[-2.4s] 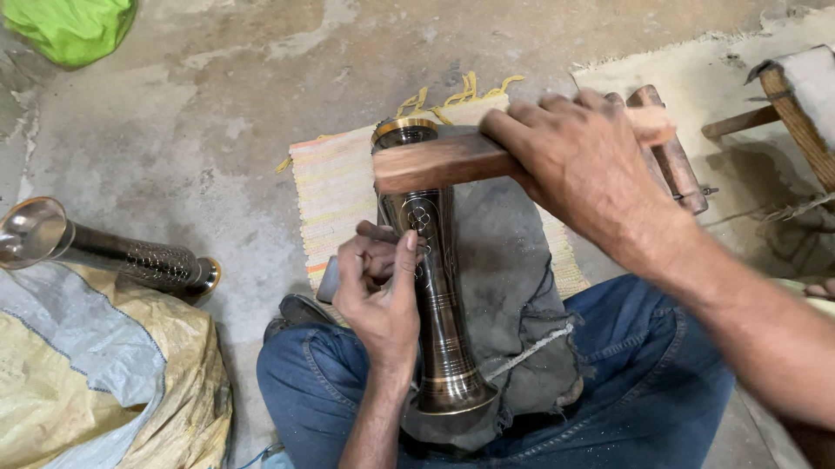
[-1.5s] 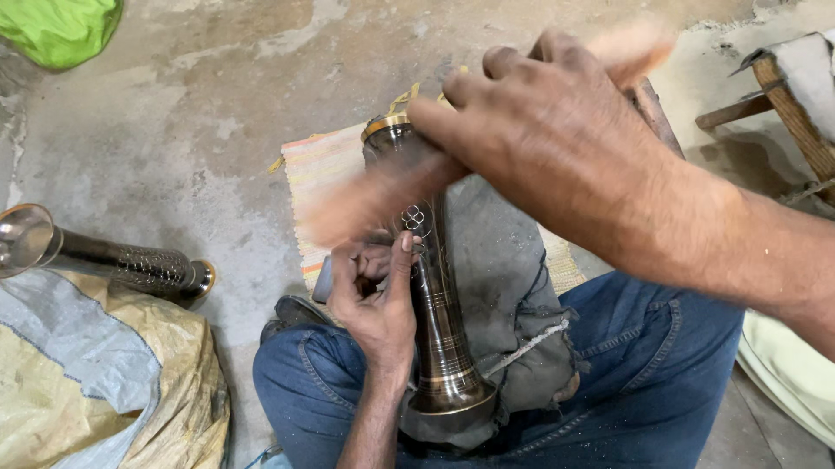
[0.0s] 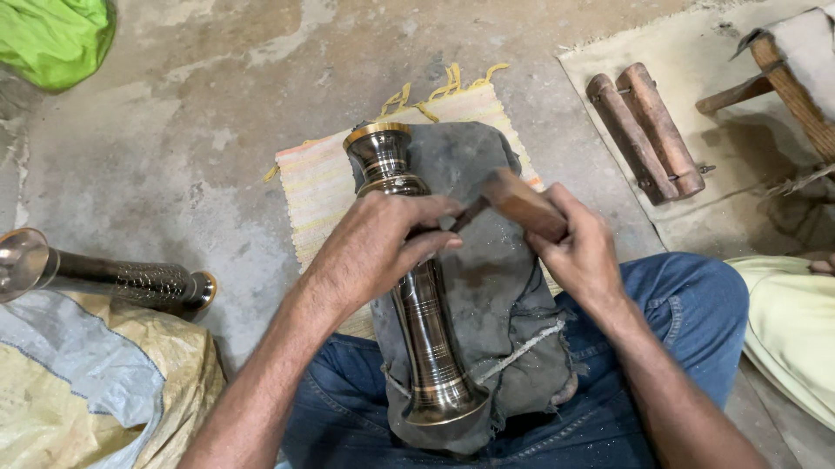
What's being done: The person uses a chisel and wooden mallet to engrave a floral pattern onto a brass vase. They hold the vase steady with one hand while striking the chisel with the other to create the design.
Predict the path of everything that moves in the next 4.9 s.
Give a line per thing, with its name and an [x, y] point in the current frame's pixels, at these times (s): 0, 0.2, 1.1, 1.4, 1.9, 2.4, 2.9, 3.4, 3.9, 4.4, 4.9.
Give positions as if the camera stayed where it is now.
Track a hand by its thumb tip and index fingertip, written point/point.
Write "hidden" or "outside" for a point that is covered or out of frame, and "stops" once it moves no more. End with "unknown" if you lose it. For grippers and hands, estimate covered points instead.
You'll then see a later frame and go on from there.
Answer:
wooden mallet stick: [532, 211] [551, 221] [554, 251] [504, 227] [488, 150] [475, 160] [511, 181] [533, 180] [527, 225] [487, 188] [439, 162]
small metal chisel: [459, 223] [465, 232] [439, 236] [382, 248] [379, 252] [387, 236] [419, 229] [443, 222] [465, 242] [379, 248] [377, 259]
left hand: [460, 243]/[461, 207] [461, 254]/[469, 218] [446, 253]/[460, 217] [401, 258]/[375, 241] [398, 252]/[372, 255] [407, 248]/[379, 238] [440, 239]/[421, 209] [450, 251]/[436, 217] [461, 263]/[464, 231] [396, 258]/[372, 231] [392, 261]/[366, 255]
right hand: [531, 234]/[541, 212] [536, 228]/[547, 219] [531, 227]/[553, 220] [518, 242]/[511, 203] [483, 139]/[477, 118] [479, 172]/[472, 134] [526, 200]/[523, 161] [524, 220]/[529, 192] [535, 254]/[545, 217] [494, 203]/[486, 161] [438, 150]/[418, 140]

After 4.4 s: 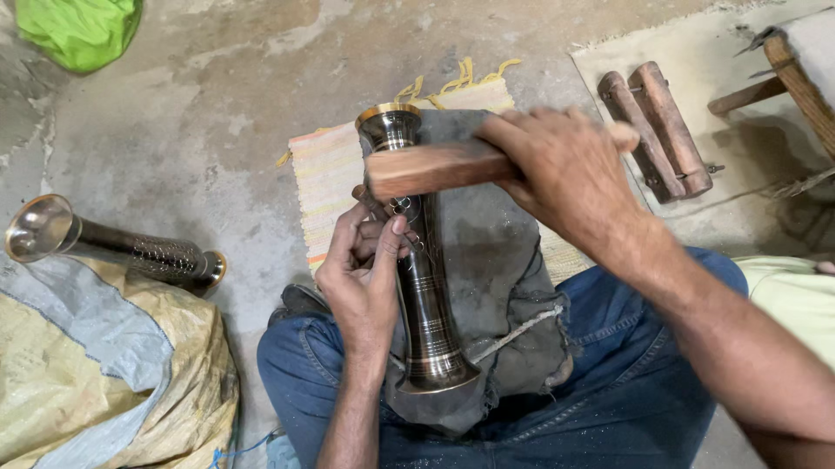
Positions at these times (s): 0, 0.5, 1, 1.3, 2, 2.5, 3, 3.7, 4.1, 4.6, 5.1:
wooden mallet stick: [489, 160] [441, 124] [449, 139] [491, 136] [551, 209] [540, 217] [493, 149] [440, 130] [459, 132] [513, 177] [581, 209]
small metal chisel: [382, 215] [381, 226] [388, 227] [404, 213] [465, 216] [471, 222] [393, 217] [380, 223] [395, 220] [434, 212] [466, 232]
left hand: [399, 225]/[376, 199] [394, 228]/[370, 222] [404, 232]/[382, 230] [420, 224]/[400, 200] [459, 239]/[460, 210] [464, 244]/[462, 218] [409, 230]/[394, 199] [400, 233]/[373, 219] [409, 233]/[384, 217] [442, 231]/[427, 199] [462, 255]/[465, 223]
right hand: [496, 176]/[489, 132] [441, 112]/[422, 102] [471, 160]/[451, 111] [511, 160]/[512, 129] [542, 234]/[558, 227] [545, 246]/[563, 230] [502, 158]/[496, 123] [456, 131]/[441, 103] [473, 149]/[477, 120] [532, 202]/[530, 164] [545, 230]/[563, 218]

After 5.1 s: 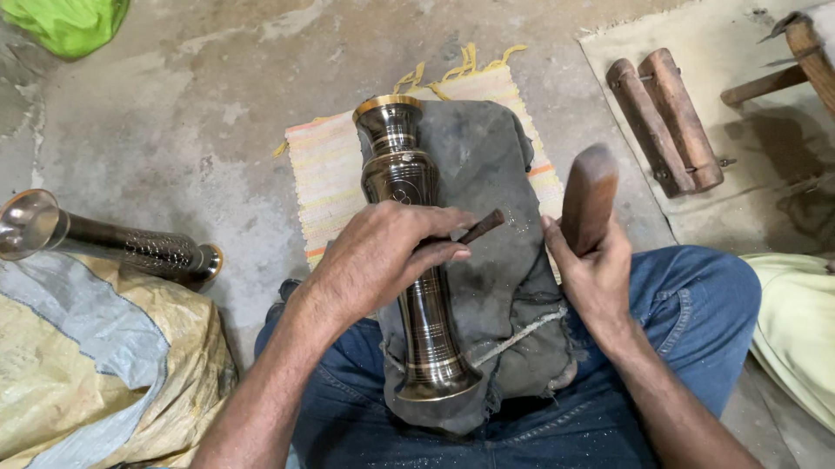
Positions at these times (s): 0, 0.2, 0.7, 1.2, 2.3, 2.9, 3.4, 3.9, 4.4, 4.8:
wooden mallet stick: [587, 206] [585, 227] [518, 172] [449, 113] [540, 221] [564, 259] [518, 174] [460, 124] [461, 149] [484, 157]
small metal chisel: [470, 233] [478, 243] [404, 208] [389, 221] [459, 229] [469, 266] [409, 219] [404, 225] stops
left hand: [466, 257]/[469, 223] [465, 265]/[473, 240] [413, 232]/[408, 197] [402, 234]/[383, 211] [453, 254]/[456, 220] [455, 287]/[476, 258] [412, 243]/[411, 199] [409, 245]/[399, 216] [399, 244]/[390, 212] [408, 243]/[399, 217]
right hand: [549, 227]/[568, 215] [550, 236]/[573, 226] [525, 194]/[530, 156] [454, 133]/[438, 95] [536, 227]/[552, 211] [549, 239]/[565, 237] [522, 189]/[528, 154] [472, 148]/[472, 124] [465, 149]/[441, 121] [502, 166]/[486, 131]

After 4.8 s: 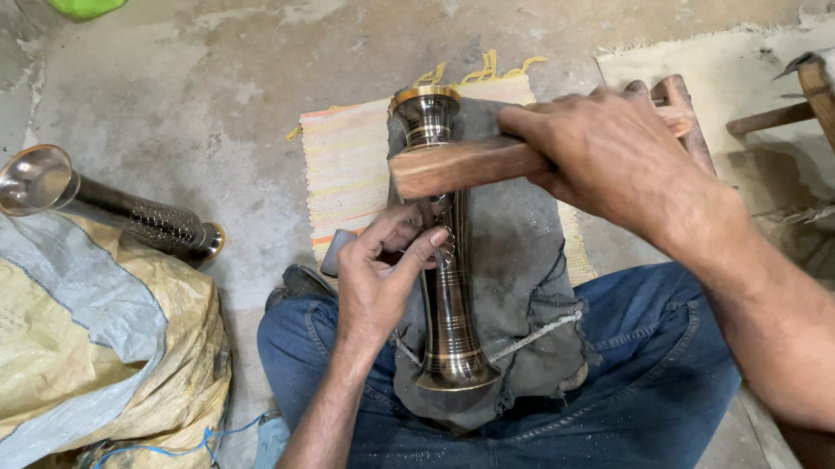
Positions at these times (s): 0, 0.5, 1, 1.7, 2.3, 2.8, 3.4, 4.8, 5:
wooden mallet stick: [522, 156] [585, 207] [576, 249] [564, 175] [477, 129] [441, 137] [442, 102] [480, 77] [481, 87]
small metal chisel: [428, 219] [474, 227] [477, 258] [446, 222] [407, 220] [395, 236] [366, 246] [397, 191] [397, 192]
left hand: [438, 235]/[427, 208] [466, 255]/[473, 216] [467, 280]/[485, 249] [451, 244]/[448, 207] [418, 227]/[416, 217] [414, 242]/[399, 240] [382, 246]/[373, 231] [411, 189]/[381, 188] [410, 188]/[380, 191]
right hand: [538, 167]/[528, 131] [567, 227]/[592, 207] [585, 240]/[592, 220] [583, 163]/[583, 145] [489, 141]/[471, 111] [452, 146]/[426, 119] [419, 171]/[444, 62] [486, 68]/[458, 44] [496, 79]/[463, 48]

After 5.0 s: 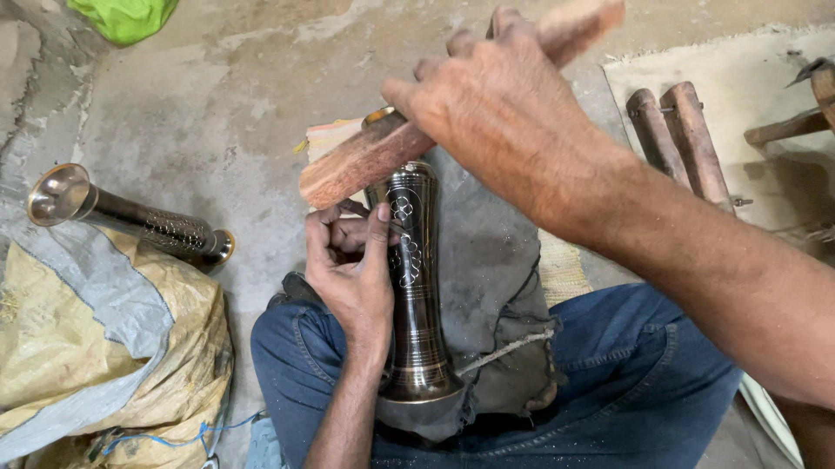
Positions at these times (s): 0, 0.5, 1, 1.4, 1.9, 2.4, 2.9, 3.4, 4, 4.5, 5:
wooden mallet stick: [437, 120] [425, 107] [473, 97] [528, 142] [544, 227] [571, 239] [528, 359] [466, 361] [449, 96] [462, 98] [550, 162]
small metal chisel: [368, 215] [365, 204] [398, 182] [441, 176] [471, 215] [418, 201] [364, 335] [350, 239] [371, 184] [390, 185] [433, 183]
dark brass vase with flower engraving: [411, 261] [411, 261] [411, 261] [411, 261] [411, 261] [411, 261] [411, 269] [402, 245] [404, 256] stops
left hand: [381, 211]/[353, 213] [386, 210]/[357, 206] [415, 201]/[391, 177] [443, 203]/[434, 162] [461, 236]/[481, 206] [410, 225]/[419, 193] [366, 327]/[359, 317] [366, 249]/[361, 237] [386, 196]/[367, 173] [395, 192]/[382, 161] [425, 210]/[428, 164]
right hand: [452, 112]/[416, 85] [435, 134]/[418, 84] [487, 123]/[488, 75] [529, 184]/[540, 164] [539, 230]/[557, 219] [530, 221]/[551, 212] [471, 395]/[452, 382] [491, 362]/[477, 307] [446, 101]/[441, 67] [471, 87]/[453, 70] [546, 175]/[564, 162]

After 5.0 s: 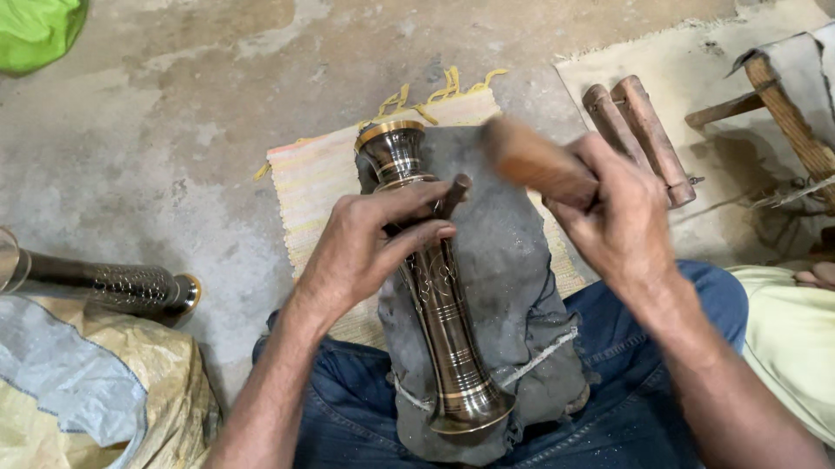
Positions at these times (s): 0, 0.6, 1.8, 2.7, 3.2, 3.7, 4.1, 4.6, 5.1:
wooden mallet stick: [555, 169] [581, 255] [548, 229] [576, 244] [522, 198] [475, 109] [417, 101] [501, 132] [531, 203]
small metal chisel: [447, 203] [468, 245] [440, 217] [454, 246] [426, 225] [366, 214] [371, 214] [419, 195] [456, 218]
left hand: [443, 233]/[438, 185] [444, 267]/[473, 234] [433, 247]/[443, 204] [439, 264]/[454, 228] [419, 253]/[420, 210] [382, 221]/[363, 207] [391, 221]/[369, 209] [425, 214]/[409, 177] [449, 241]/[462, 201]
right hand: [551, 182]/[568, 168] [560, 218]/[585, 217] [556, 234]/[560, 206] [554, 206]/[584, 211] [542, 218]/[550, 190] [481, 103]/[480, 92] [408, 102]/[404, 81] [522, 148]/[513, 110] [552, 220]/[560, 200]

